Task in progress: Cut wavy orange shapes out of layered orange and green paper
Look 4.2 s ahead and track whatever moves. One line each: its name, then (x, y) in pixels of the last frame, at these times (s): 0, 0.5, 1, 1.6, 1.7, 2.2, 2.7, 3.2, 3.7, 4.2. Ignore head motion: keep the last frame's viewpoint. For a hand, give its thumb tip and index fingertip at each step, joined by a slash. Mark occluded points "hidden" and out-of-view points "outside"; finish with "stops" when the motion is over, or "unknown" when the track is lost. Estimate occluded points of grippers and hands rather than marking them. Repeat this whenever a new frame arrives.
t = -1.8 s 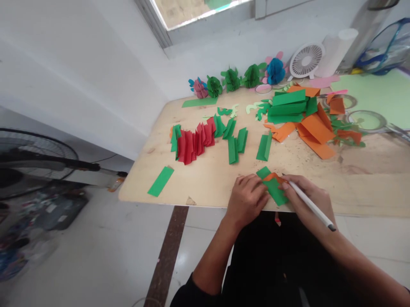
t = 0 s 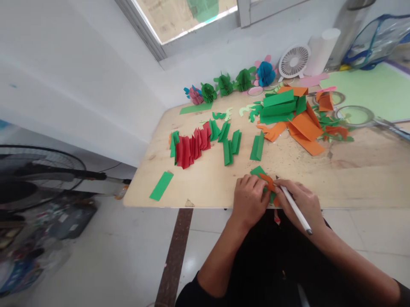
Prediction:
white pen: (294, 206) (295, 206) (293, 206) (286, 203) (285, 203) (295, 206) (285, 204) stops
right hand: (277, 188)/(274, 185) (278, 189)/(273, 185) (278, 189)/(273, 183) (271, 184)/(268, 181) (271, 185)/(268, 181) (279, 189)/(275, 183) (274, 191)/(266, 183) stops

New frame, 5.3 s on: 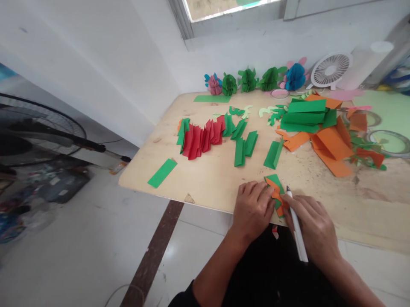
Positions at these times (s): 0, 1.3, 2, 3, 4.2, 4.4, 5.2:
white pen: (297, 226) (289, 212) (286, 209) (286, 209) (303, 223) (304, 228) (299, 230)
right hand: (287, 211)/(280, 196) (282, 199)/(274, 184) (278, 198)/(271, 182) (278, 197)/(270, 182) (290, 206)/(284, 194) (292, 209)/(285, 198) (290, 212)/(282, 203)

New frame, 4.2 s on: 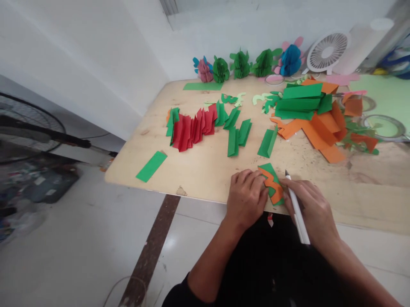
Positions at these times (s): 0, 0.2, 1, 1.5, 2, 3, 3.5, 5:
white pen: (297, 210) (298, 215) (293, 217) (293, 218) (294, 218) (299, 216) (297, 216) (291, 214)
left hand: (266, 189)/(266, 183) (265, 188)/(266, 184) (267, 189)/(266, 185) (267, 190)/(266, 185) (274, 197)/(267, 184) (272, 198)/(267, 184) (272, 197)/(267, 185) (266, 189)/(267, 186)
right hand: (285, 194)/(279, 183) (286, 197)/(279, 186) (284, 200)/(276, 192) (283, 201)/(274, 191) (285, 201)/(275, 190) (287, 200)/(283, 190) (286, 202)/(280, 191) (282, 199)/(278, 189)

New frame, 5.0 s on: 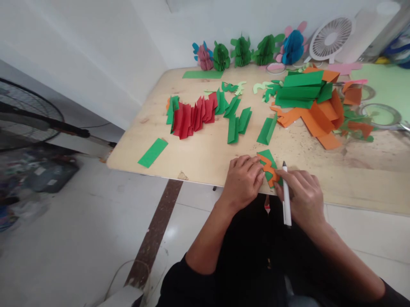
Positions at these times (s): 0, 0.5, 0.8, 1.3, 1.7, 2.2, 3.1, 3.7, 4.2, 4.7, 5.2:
white pen: (286, 195) (286, 196) (286, 196) (297, 198) (301, 168) (290, 147) (288, 151) (296, 158) (306, 166) (305, 169) (305, 170)
left hand: (263, 173)/(264, 171) (272, 182)/(265, 170) (271, 182)/(267, 170) stops
right hand: (278, 182)/(275, 173) (280, 182)/(275, 172) (279, 182)/(274, 171) (281, 182)/(277, 172) (274, 157)/(267, 156) (261, 149)/(263, 153) (261, 151)/(261, 154) (267, 157)/(267, 158) (275, 162)/(274, 163) stops

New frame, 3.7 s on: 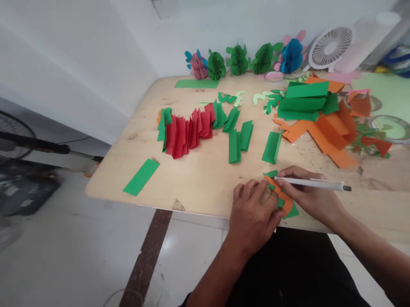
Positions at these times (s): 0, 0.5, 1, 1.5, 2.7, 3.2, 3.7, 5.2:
white pen: (313, 183) (326, 194) (325, 197) (326, 199) (330, 205) (330, 204) (339, 211) (349, 234)
right hand: (278, 180)/(277, 180) (288, 187)/(286, 186) (288, 188)/(287, 187) (290, 189)/(288, 189) (291, 196)/(289, 195) (291, 196)/(289, 195) (298, 199)/(296, 199) (306, 214)/(302, 212)

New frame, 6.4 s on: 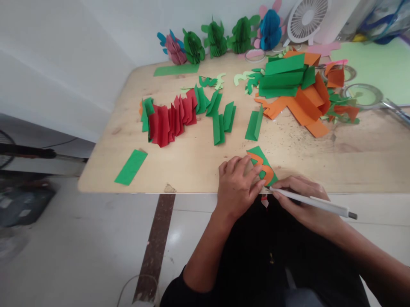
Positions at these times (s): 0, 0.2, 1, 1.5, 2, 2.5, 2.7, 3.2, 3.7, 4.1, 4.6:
white pen: (311, 201) (310, 201) (315, 198) (317, 194) (318, 191) (315, 190) (314, 189) (315, 185) (311, 183) (323, 187) (305, 199)
right hand: (276, 190)/(272, 192) (276, 190)/(273, 192) (281, 186)/(277, 189) (283, 183)/(280, 184) (284, 179)/(281, 181) (283, 176)/(281, 179) (282, 176)/(280, 177) (283, 173)/(280, 174) (281, 172)/(278, 174) (286, 174)/(284, 176) (280, 179)/(270, 172)

